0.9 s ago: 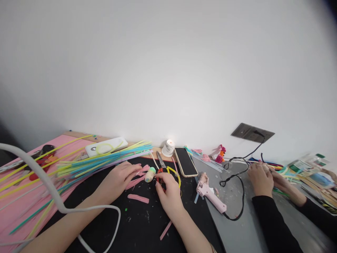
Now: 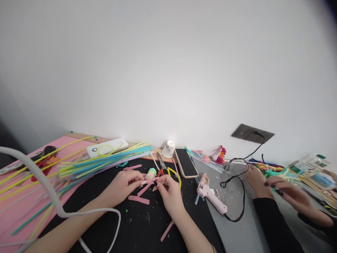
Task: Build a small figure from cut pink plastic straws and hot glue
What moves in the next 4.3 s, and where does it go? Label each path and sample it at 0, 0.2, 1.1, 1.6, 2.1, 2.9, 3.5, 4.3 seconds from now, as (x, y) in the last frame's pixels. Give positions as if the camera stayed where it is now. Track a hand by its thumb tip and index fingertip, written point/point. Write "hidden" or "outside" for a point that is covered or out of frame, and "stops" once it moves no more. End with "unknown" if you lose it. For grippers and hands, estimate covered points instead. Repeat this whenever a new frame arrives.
short pink straw piece: hidden hidden (152, 186) hidden hidden (154, 193) (155, 185) (152, 185)
left hand: (143, 180)/(146, 184) (143, 178)/(143, 184) (147, 183)/(144, 188) (144, 182)/(144, 185) (147, 182)/(146, 186) (148, 187)/(144, 194) (147, 184)/(147, 188) (145, 185)/(145, 194)

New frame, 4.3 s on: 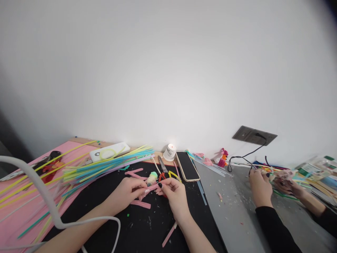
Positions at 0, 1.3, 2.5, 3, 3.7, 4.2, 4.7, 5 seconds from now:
short pink straw piece: (153, 189) (154, 192) (151, 190) (152, 189) (151, 189) (152, 192) (154, 198) (155, 202)
left hand: (146, 189)/(146, 198) (147, 194)/(144, 200) (145, 189)/(148, 190) (146, 187)/(150, 188) (145, 187)/(147, 189) (148, 188)/(149, 191) (149, 189)/(151, 193) (149, 191)/(153, 194)
right hand: (160, 184)/(160, 185) (160, 184)/(161, 187) (157, 187)/(160, 189) (158, 185)/(161, 188) (158, 185)/(160, 188) (153, 190)/(157, 192) (156, 190)/(159, 194) (160, 188)/(161, 192)

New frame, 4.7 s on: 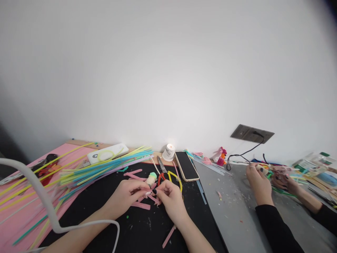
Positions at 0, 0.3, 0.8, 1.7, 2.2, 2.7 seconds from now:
short pink straw piece: (150, 192) (152, 192) (155, 183) (156, 184) (155, 180) (151, 178)
short pink straw piece: (153, 199) (154, 203) (152, 193) (157, 191) (153, 188) (157, 181)
left hand: (148, 190)/(150, 194) (148, 192)/(152, 195) (147, 187)/(150, 191) (147, 189)/(146, 197) (146, 186)/(149, 191) (144, 184)/(145, 190)
right hand: (155, 191)/(158, 194) (159, 188)/(160, 192) (158, 191)/(155, 189) (169, 178)/(168, 187) (162, 184)/(159, 187) unknown

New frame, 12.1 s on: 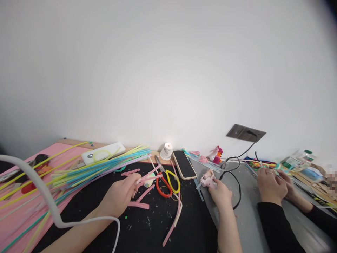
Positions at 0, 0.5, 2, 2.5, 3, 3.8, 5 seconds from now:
short pink straw piece: (151, 172) (153, 174) (152, 189) (152, 191) (155, 187) stops
short pink straw piece: (153, 178) (155, 180) (152, 192) (152, 193) (155, 190) stops
left hand: (135, 182)/(139, 186) (137, 182)/(141, 188) (146, 189)/(146, 196) unknown

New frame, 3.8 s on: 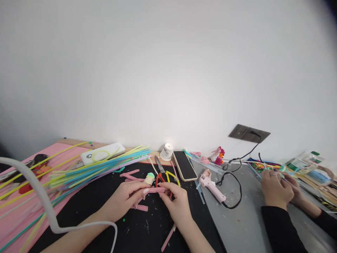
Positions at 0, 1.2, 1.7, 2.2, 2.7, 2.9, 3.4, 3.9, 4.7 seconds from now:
left hand: (146, 189)/(152, 191) (146, 186)/(150, 184) (145, 186)/(150, 184) (144, 187)/(151, 185) (145, 186)/(151, 183) (145, 186)/(151, 184) (147, 194)/(153, 192) (146, 194)/(151, 194) (145, 194)/(150, 192)

